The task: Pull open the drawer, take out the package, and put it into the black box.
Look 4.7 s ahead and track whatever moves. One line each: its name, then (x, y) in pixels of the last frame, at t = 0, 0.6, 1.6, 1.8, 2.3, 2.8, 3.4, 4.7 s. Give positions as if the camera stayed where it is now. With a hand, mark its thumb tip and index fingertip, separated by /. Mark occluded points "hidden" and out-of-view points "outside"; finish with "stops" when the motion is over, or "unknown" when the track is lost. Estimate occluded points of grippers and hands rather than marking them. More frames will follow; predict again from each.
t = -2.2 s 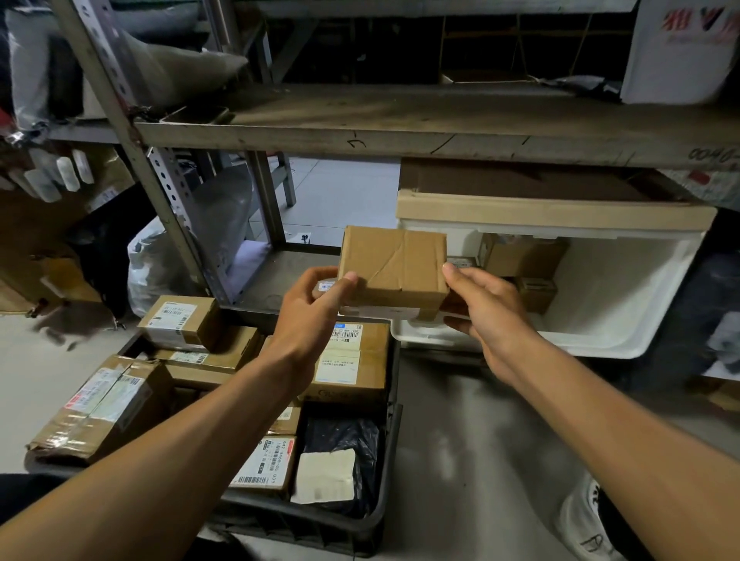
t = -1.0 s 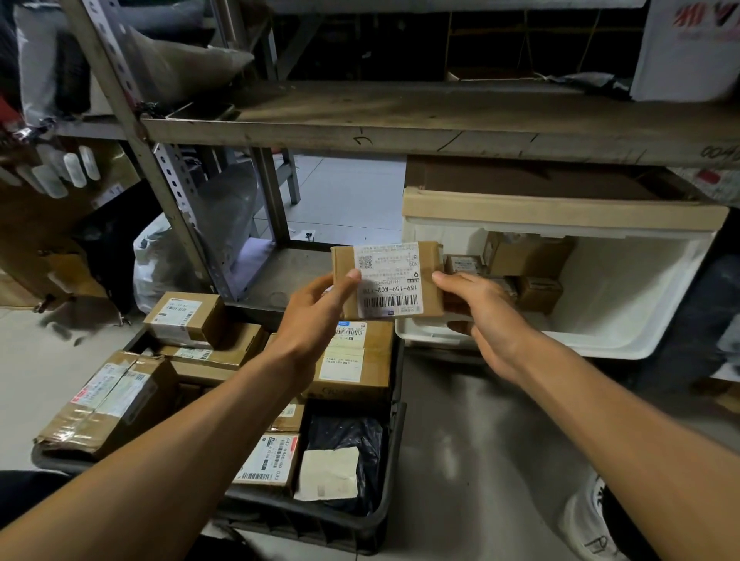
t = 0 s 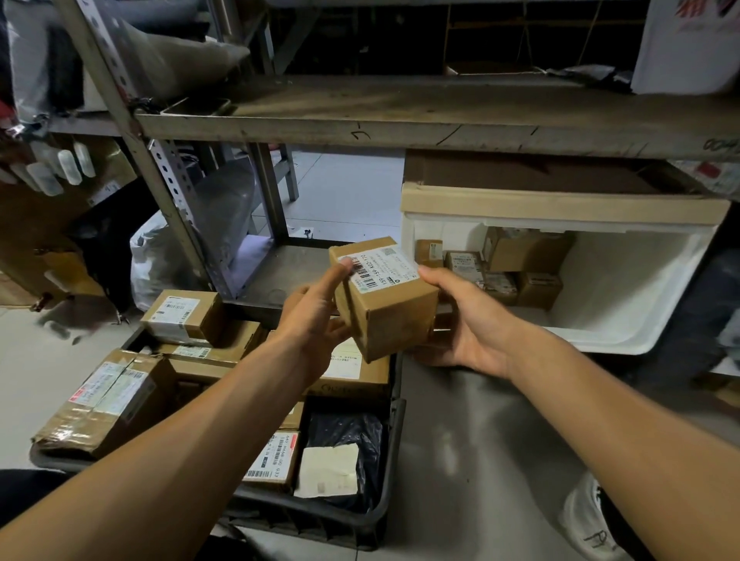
small cardboard box with white barcode label: (384, 297) (395, 294) (390, 280) (380, 285) (382, 279) (394, 301) (324, 316) (180, 385)
left hand: (357, 261)/(349, 278) (372, 277)/(372, 287) (360, 266)/(361, 287) (379, 282)/(368, 284) (369, 272)/(371, 281) (368, 275)/(371, 290) (291, 301)/(295, 307) (173, 389)/(170, 389)
right hand: (416, 275)/(402, 292) (421, 268)/(414, 278) (418, 270)/(420, 271) (411, 274)/(405, 281) (407, 280)/(411, 278) (426, 269)/(424, 276) (375, 303)/(368, 308) (223, 393)/(231, 391)

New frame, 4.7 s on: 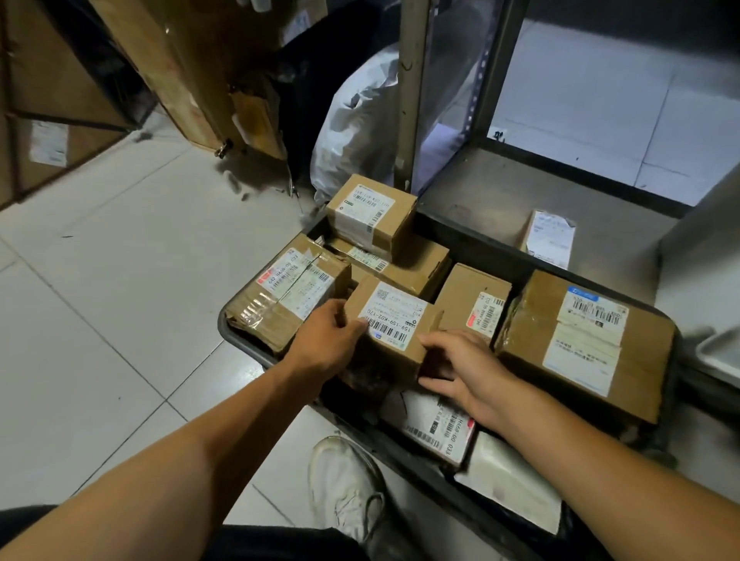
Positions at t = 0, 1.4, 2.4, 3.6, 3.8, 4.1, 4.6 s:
small cardboard box with white barcode label: (390, 327) (609, 542) stops
left hand: (365, 315)/(357, 310) (716, 452)/(718, 337) outside outside outside outside outside
right hand: (416, 340)/(421, 338) outside outside outside outside unknown

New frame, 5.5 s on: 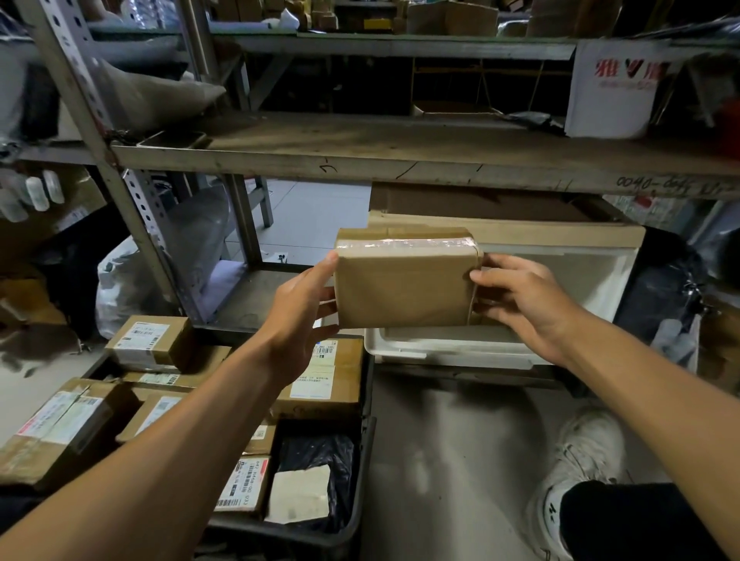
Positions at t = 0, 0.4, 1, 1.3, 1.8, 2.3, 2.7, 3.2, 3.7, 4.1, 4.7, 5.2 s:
long cardboard box with handwriting on label: (407, 279) (405, 281) (407, 289) (399, 279) (409, 286) (399, 279) (400, 287) (393, 284) (391, 289) (377, 292) (392, 315) (404, 310)
left hand: (337, 254)/(341, 264) (344, 281)/(341, 276) (341, 258)/(346, 277) (358, 275)/(354, 271) (355, 302)/(347, 283) (331, 277)/(337, 285) (350, 282)/(349, 282) (354, 278)/(336, 274) (352, 267)/(343, 274) (332, 264)/(322, 289) (378, 281)/(385, 298) (373, 299)/(376, 313)
right hand: (471, 276)/(461, 261) (474, 269)/(466, 262) (461, 271)/(446, 267) (461, 281)/(445, 277) (466, 302)/(464, 288) (455, 288)/(444, 284) (451, 298)/(450, 289) (443, 270)/(440, 277) (458, 252)/(430, 280) (436, 268)/(435, 273) (417, 273)/(397, 300) (455, 248)/(443, 276)

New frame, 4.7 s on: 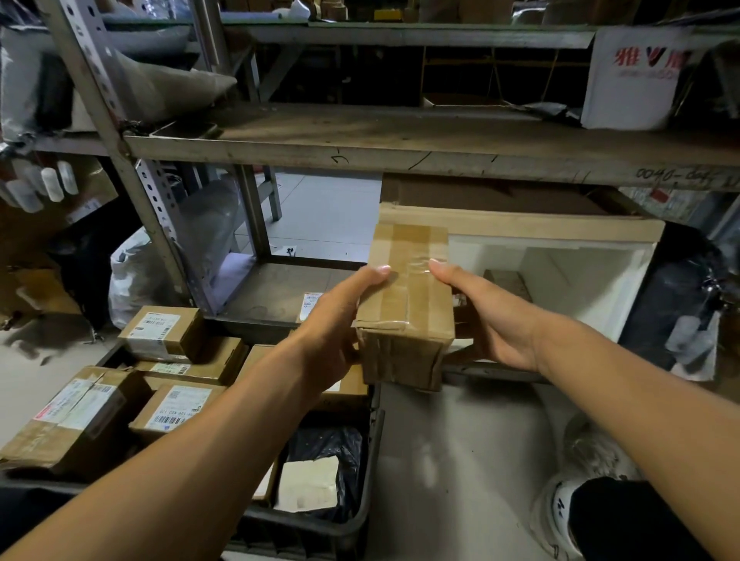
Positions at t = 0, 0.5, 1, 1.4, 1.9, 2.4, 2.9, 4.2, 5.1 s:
long cardboard box with handwriting on label: (405, 307) (417, 302) (416, 287) (420, 283) (383, 297) (388, 314) (426, 284) (405, 280) (386, 308)
left hand: (391, 272)/(397, 289) (386, 290)/(388, 304) (381, 281)/(381, 292) (354, 259)/(356, 296) (363, 266)/(366, 289) (372, 269)/(380, 292) (390, 290)/(390, 288) (335, 265)/(343, 277) (333, 254)/(339, 280)
right hand: (430, 264)/(409, 292) (469, 240)/(456, 269) (467, 246)/(464, 265) (466, 246)/(456, 269) (433, 272)/(416, 296) (413, 275)/(404, 292) (455, 248)/(461, 263) (456, 274)/(453, 265) (422, 289)/(410, 302)

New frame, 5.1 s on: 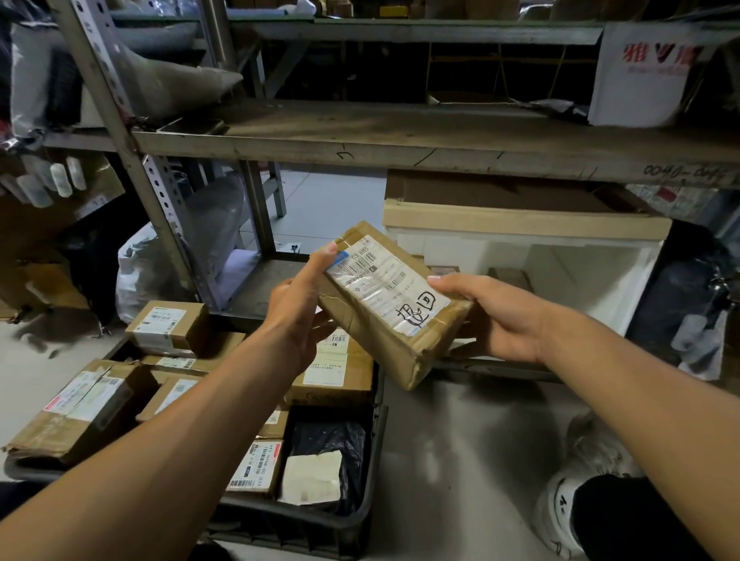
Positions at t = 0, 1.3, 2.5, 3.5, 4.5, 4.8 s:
long cardboard box with handwriting on label: (391, 303) (263, 412) (274, 431) stops
left hand: (338, 249)/(343, 276) (271, 377)/(275, 379) (275, 405)/(279, 409) (458, 366)/(446, 318) (452, 285)/(447, 280) (449, 282)/(449, 283)
right hand: (426, 285)/(414, 298) (293, 387)/(290, 391) (288, 423)/(320, 417) (499, 353)/(517, 323) (457, 297)/(459, 291) (461, 279)/(464, 283)

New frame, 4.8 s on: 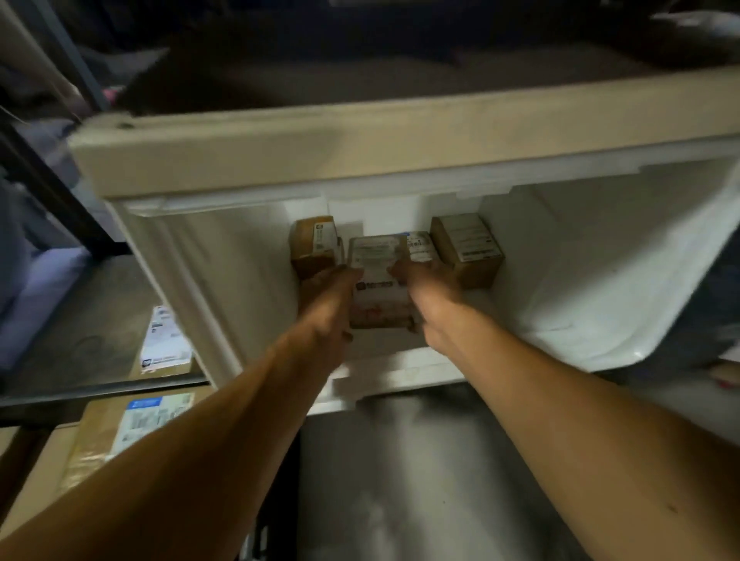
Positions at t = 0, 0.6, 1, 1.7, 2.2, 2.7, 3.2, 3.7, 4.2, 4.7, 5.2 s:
small cardboard box with red-printed white tape: (379, 281) (318, 369) (173, 390) (98, 291) (148, 297) (123, 301) (117, 293) (138, 311) (174, 323) (156, 368) (159, 376)
left hand: (363, 270)/(364, 269) (253, 371)/(243, 337) unknown
right hand: (382, 263)/(391, 263) (349, 351)/(357, 349) (223, 318)/(233, 345) (242, 239)/(150, 268) (203, 321)/(204, 277) (151, 260)/(143, 270) (115, 290)/(154, 280) (140, 361)/(191, 275) (123, 230)/(226, 279) (103, 243)/(155, 283) (94, 265)/(138, 299)

